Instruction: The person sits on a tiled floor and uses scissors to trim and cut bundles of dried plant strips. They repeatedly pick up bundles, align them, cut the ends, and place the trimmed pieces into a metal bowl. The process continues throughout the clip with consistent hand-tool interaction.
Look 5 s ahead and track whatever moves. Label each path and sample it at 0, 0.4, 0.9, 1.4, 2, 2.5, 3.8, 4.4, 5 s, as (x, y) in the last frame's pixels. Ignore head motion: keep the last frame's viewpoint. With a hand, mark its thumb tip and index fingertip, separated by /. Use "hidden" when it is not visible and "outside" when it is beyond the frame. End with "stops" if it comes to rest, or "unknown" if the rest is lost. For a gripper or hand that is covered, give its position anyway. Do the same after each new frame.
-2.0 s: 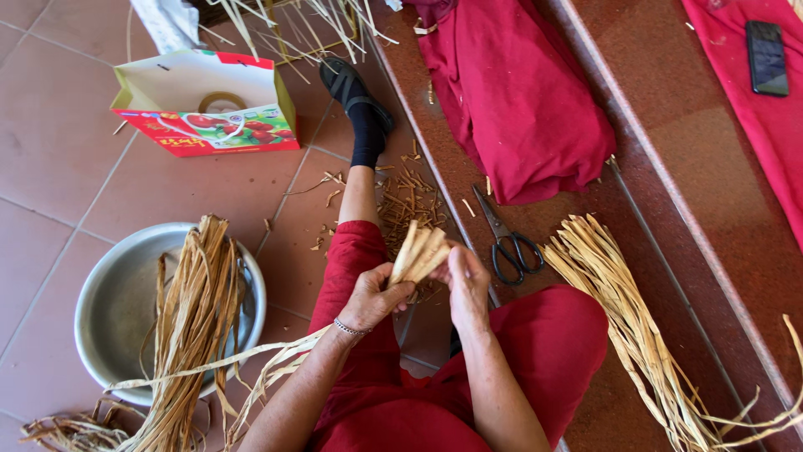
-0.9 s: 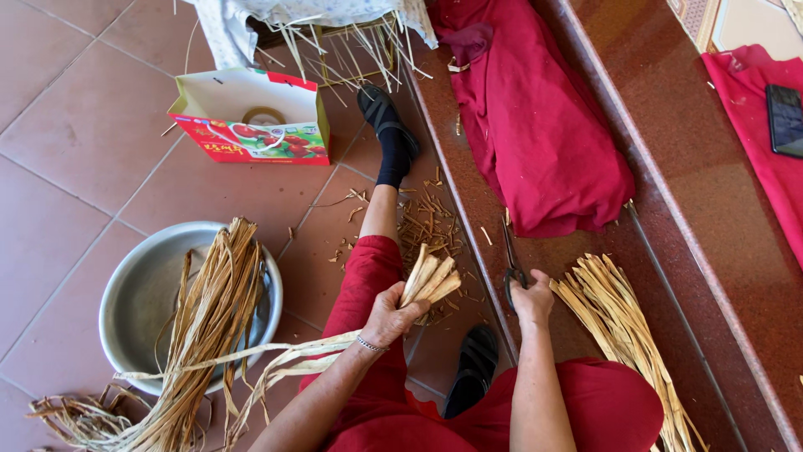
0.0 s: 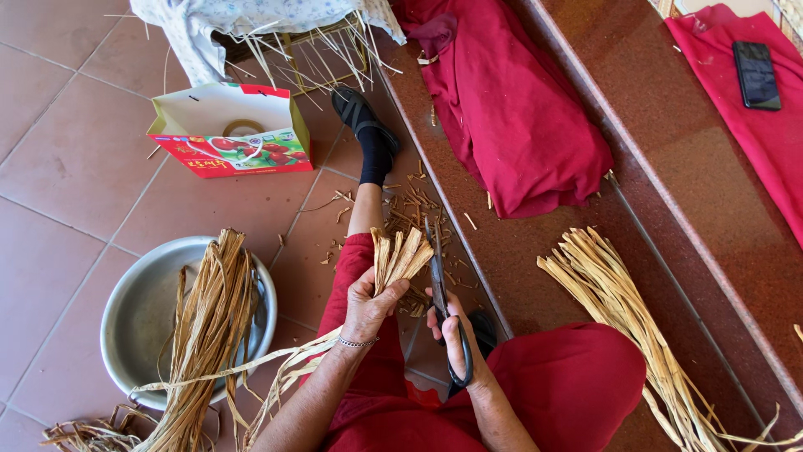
left hand: (404, 284)/(402, 279) (406, 285)/(404, 281) (408, 286)/(407, 283) (402, 282)/(403, 276) (408, 288)/(407, 286) (407, 289)/(406, 287) (398, 281)/(399, 273) (397, 280)/(401, 273) (384, 270)/(389, 270)
right hand: (456, 320)/(430, 291) (451, 322)/(431, 290) (453, 313)/(430, 305) (446, 319)/(427, 293) (450, 317)/(436, 289) (449, 315)/(440, 289) (447, 320)/(424, 293) (450, 312)/(430, 304) (437, 314)/(418, 299)

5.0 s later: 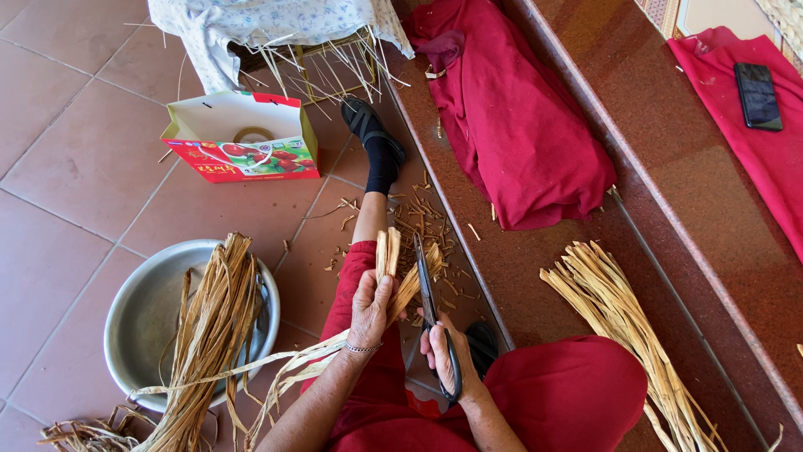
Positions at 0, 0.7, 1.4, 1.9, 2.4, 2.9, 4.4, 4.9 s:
black metal scissors: (432, 320) (445, 314) (455, 314) (432, 319) (437, 317) (443, 316) (604, 301) (646, 295)
small bundle of dried plant strips: (340, 343) (343, 343) (344, 342) (346, 343) (350, 343) (352, 343) (445, 312) (427, 311)
left hand: (387, 278)/(392, 278) (405, 290)/(405, 295) (404, 289)/(406, 292) (392, 282)/(398, 283) (405, 290)/(408, 290) (407, 290)/(410, 291) (332, 272)/(345, 271) (296, 235)/(305, 230)
right hand: (439, 323)/(420, 308) (449, 324)/(440, 296) (453, 321)/(440, 307) (441, 327)/(427, 305) (445, 325)/(431, 299) (445, 318)/(430, 315) (572, 294)/(585, 281) (594, 282)/(610, 272)

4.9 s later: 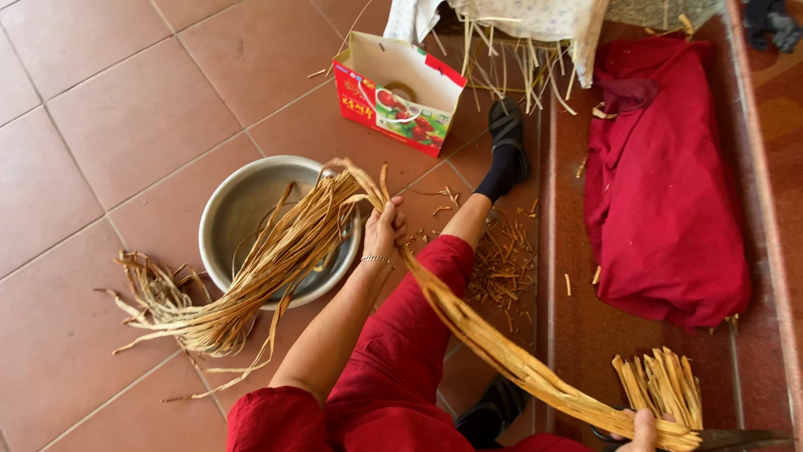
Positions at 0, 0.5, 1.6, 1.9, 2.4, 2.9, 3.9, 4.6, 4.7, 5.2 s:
black metal scissors: (705, 439) (561, 371) (579, 378) (600, 397) (602, 413) (612, 422) (624, 390) (577, 394) stops
small bundle of dried plant strips: (470, 329) (416, 329) (454, 338) (468, 339) (459, 333) (447, 327) (451, 326) (458, 331) stops
left hand: (390, 198)/(398, 197) (469, 254)/(471, 256) (502, 317)/(509, 315) (496, 328)/(502, 322) (489, 317)/(497, 307) (482, 303)/(488, 293) (467, 310)/(482, 299) (478, 321)/(485, 309) (478, 322)/(486, 310) (476, 325)/(483, 323)
right hand: (653, 395)/(674, 394) (554, 379)/(564, 346) (567, 392)/(571, 352) (601, 424)/(587, 370) (586, 415)/(609, 392) (598, 427)/(601, 401) (611, 394)/(613, 372) (586, 427)/(561, 366) (586, 425)/(561, 365) (589, 424)/(556, 360)

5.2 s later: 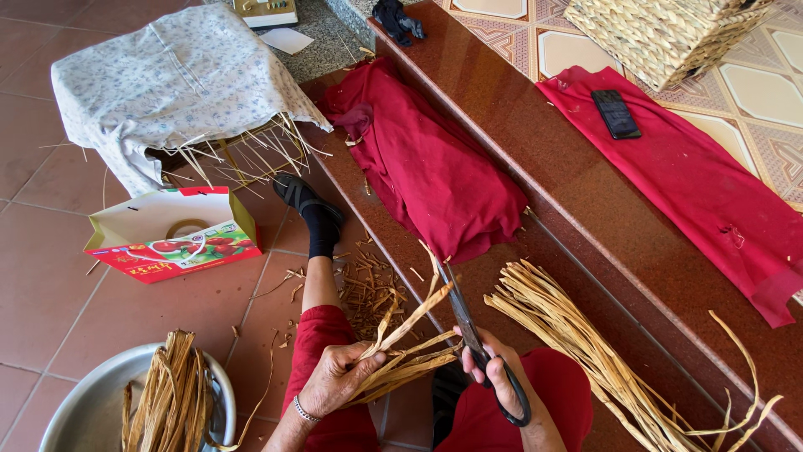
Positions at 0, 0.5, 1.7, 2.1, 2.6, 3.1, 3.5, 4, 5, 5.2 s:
black metal scissors: (473, 340) (480, 342) (426, 327) (458, 299) (452, 302) (454, 292) stops
small bundle of dried plant strips: (373, 377) (347, 389) (325, 407) (262, 397) (199, 374) (281, 328) (406, 225) (604, 357) (607, 389) hidden
left hand: (382, 358)/(389, 351) (362, 344)/(379, 332) (312, 338)/(338, 325) (194, 355)/(221, 348) (137, 371)/(174, 362) (225, 275)/(248, 278) (315, 207)/(344, 215) (337, 295)/(345, 282) (337, 340)/(343, 328) (332, 339)/(337, 328)
right hand: (498, 360)/(459, 330) (492, 350)/(460, 334) (412, 321)/(419, 333) (455, 311)/(464, 284) (453, 312)/(461, 285) (308, 373)/(311, 325) (392, 263)/(400, 263) (645, 371)/(636, 367) (658, 443)/(647, 435) (646, 449)/(620, 445)

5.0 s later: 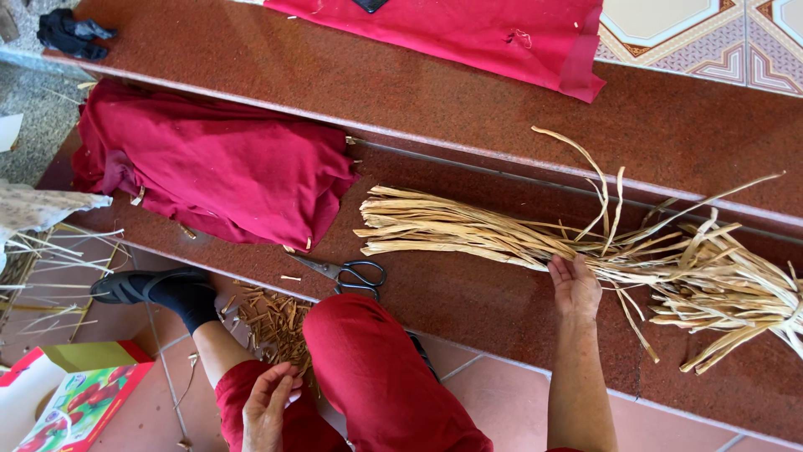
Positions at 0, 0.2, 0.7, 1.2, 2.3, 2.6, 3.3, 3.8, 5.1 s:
left hand: (287, 375)/(288, 360) (284, 377)/(284, 363) (286, 364)/(287, 350) (281, 355)/(282, 343) (275, 354)/(277, 342) (252, 424)/(211, 444) outside outside outside
right hand: (582, 247)/(573, 246) (577, 258)/(560, 267) (524, 249)/(534, 238) (635, 230)/(621, 228) (366, 189)/(362, 197) (388, 181)/(389, 190) (375, 202)/(375, 206) (370, 214)/(371, 215) (367, 232)/(368, 229)

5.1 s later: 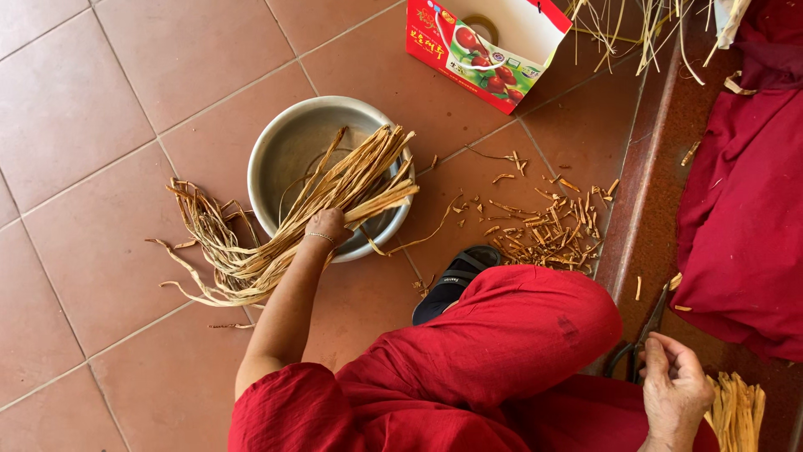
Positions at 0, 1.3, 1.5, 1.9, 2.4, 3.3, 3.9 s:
thick bundle of dried plant strips: (314, 236) (269, 251) (245, 224) (322, 142) (663, 208) (631, 314) (624, 309)
left hand: (355, 230)/(342, 221) (289, 253)/(276, 258) (261, 231)/(253, 229) (343, 160)/(337, 133) (662, 240)/(687, 233) (625, 332)/(625, 327) (604, 320)/(614, 317)
right hand: (652, 342)/(653, 341) (644, 343)/(647, 341) (639, 343)/(643, 340) (630, 336)/(630, 327) (781, 342)/(793, 296) (728, 381)/(722, 365) (755, 402)/(752, 379)

